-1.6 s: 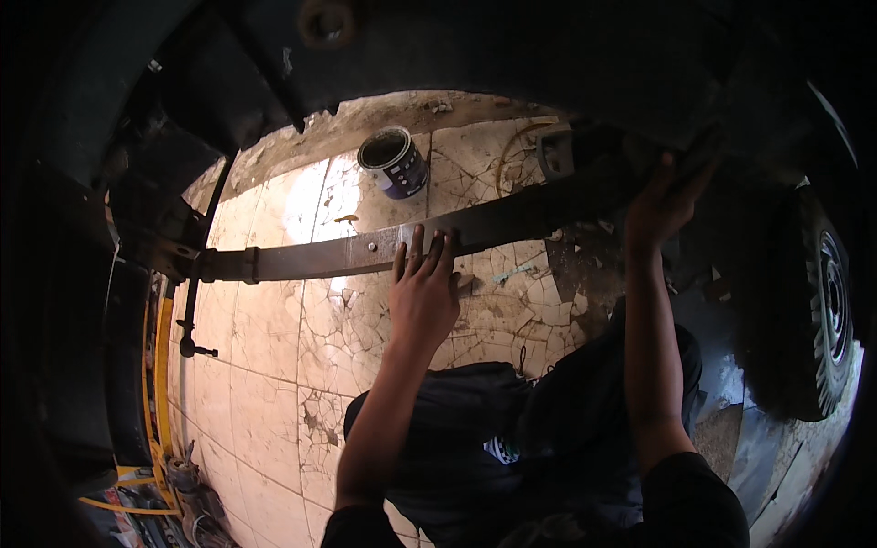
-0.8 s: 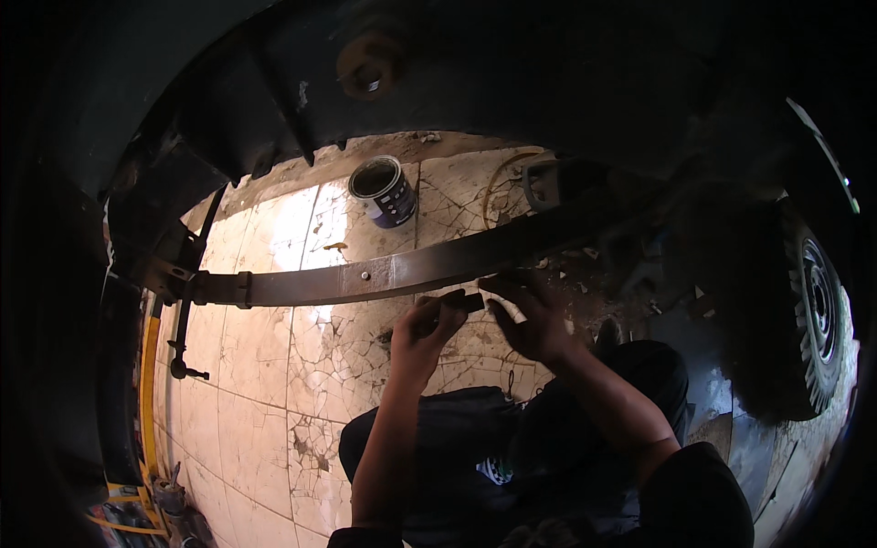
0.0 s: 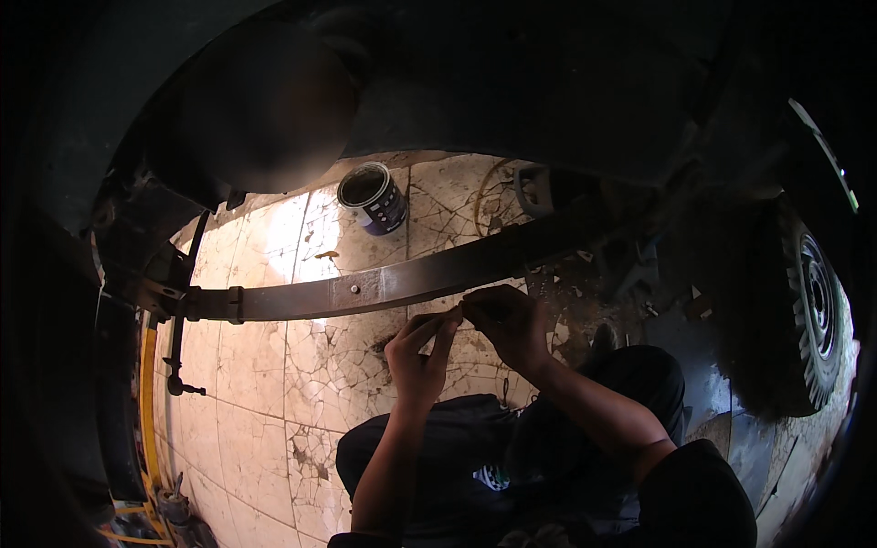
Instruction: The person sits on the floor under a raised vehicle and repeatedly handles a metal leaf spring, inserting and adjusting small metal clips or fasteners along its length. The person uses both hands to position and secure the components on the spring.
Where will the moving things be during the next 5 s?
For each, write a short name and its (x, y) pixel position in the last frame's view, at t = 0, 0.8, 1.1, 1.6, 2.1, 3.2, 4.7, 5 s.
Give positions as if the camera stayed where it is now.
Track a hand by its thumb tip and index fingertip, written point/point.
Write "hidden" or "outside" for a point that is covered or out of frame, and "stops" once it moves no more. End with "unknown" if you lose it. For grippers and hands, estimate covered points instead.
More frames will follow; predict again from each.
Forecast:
small dark piece of sandpaper: (458, 314) (450, 311) (451, 314) (461, 307) (460, 301) (454, 274) (458, 267) (455, 267)
left hand: (450, 323)/(449, 311) (441, 310)/(440, 301) (447, 308)/(451, 299) (456, 305)/(451, 295) (457, 305)/(452, 295) (466, 284)/(475, 273) (476, 283)/(478, 272) (479, 284)/(479, 274)
right hand: (466, 310)/(469, 294) (464, 313)/(456, 299) (462, 310)/(457, 296) (470, 306)/(468, 290) (474, 305)/(471, 282) (553, 227)/(542, 215) (566, 221)/(557, 211) (560, 215)/(553, 204)

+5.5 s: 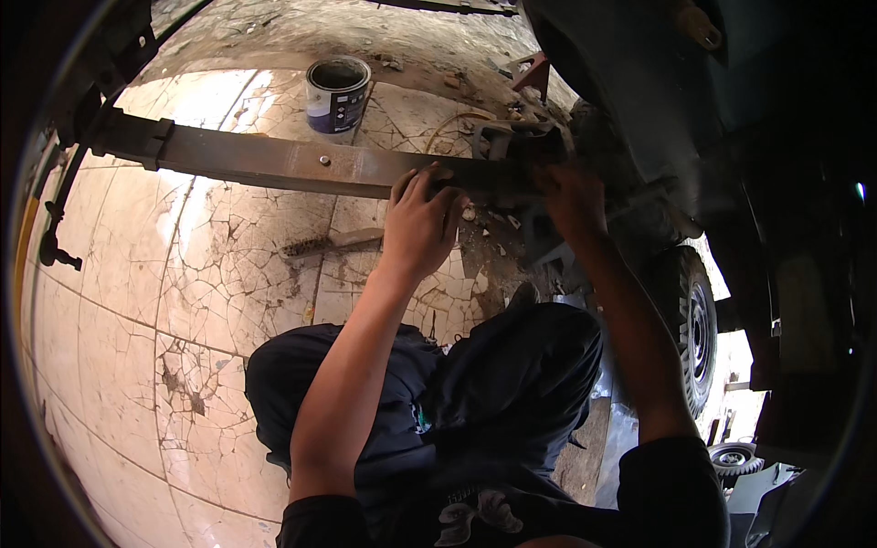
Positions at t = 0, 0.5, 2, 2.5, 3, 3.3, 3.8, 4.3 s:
left hand: (462, 200)/(458, 193) (460, 201)/(459, 196) (457, 214)/(465, 202) (454, 215)/(464, 201) (453, 217)/(465, 203) (457, 215)/(467, 200) stops
right hand: (540, 178)/(539, 171) (543, 187)/(540, 177) (516, 180)/(511, 163) (505, 168)/(500, 154) (492, 152)/(493, 142) (507, 157)/(511, 146) (499, 162)/(502, 153) (502, 153)/(508, 143)

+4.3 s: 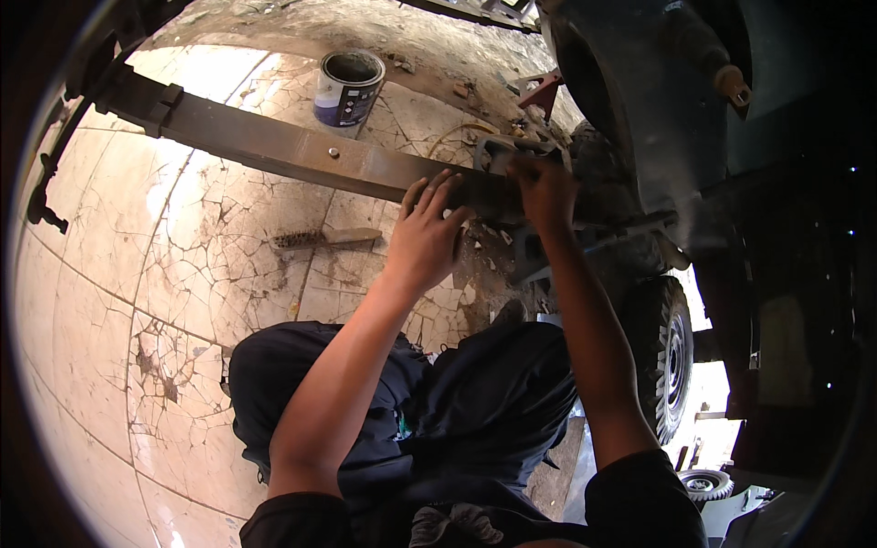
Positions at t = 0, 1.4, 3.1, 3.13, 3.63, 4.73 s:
small dark piece of sandpaper: (451, 190) (452, 201) (346, 173) (346, 170) (349, 172) (334, 173)
left hand: (456, 228)/(467, 212) (458, 232)/(469, 207) (313, 169)/(341, 139) (320, 175)/(348, 141) (365, 223)/(347, 154) (349, 220)/(333, 146)
right hand: (503, 166)/(509, 158) (488, 239)/(495, 230) (397, 255)/(394, 251) (397, 252)/(394, 249) (396, 263)/(393, 259) (376, 298)/(376, 282)

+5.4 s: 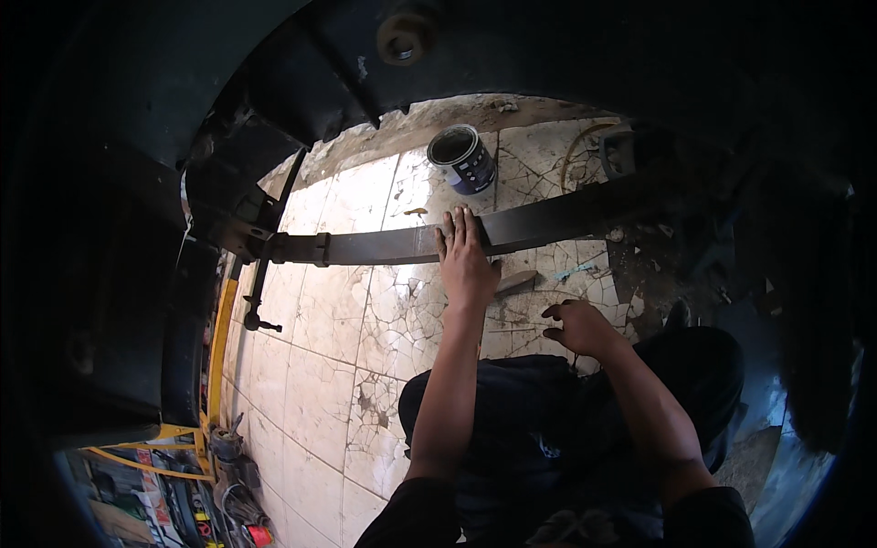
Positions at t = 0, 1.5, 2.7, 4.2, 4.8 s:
small dark piece of sandpaper: (477, 232) (479, 241) (479, 233) (506, 236) (526, 221)
left hand: (496, 260)/(463, 209) (489, 280)/(469, 221) (472, 259)/(457, 205) (543, 277)/(501, 225) (560, 255)/(525, 204)
right hand: (543, 334)/(545, 316) (551, 338)/(552, 318) (553, 362)/(539, 325) (558, 348)/(549, 302) (554, 349)/(544, 314)

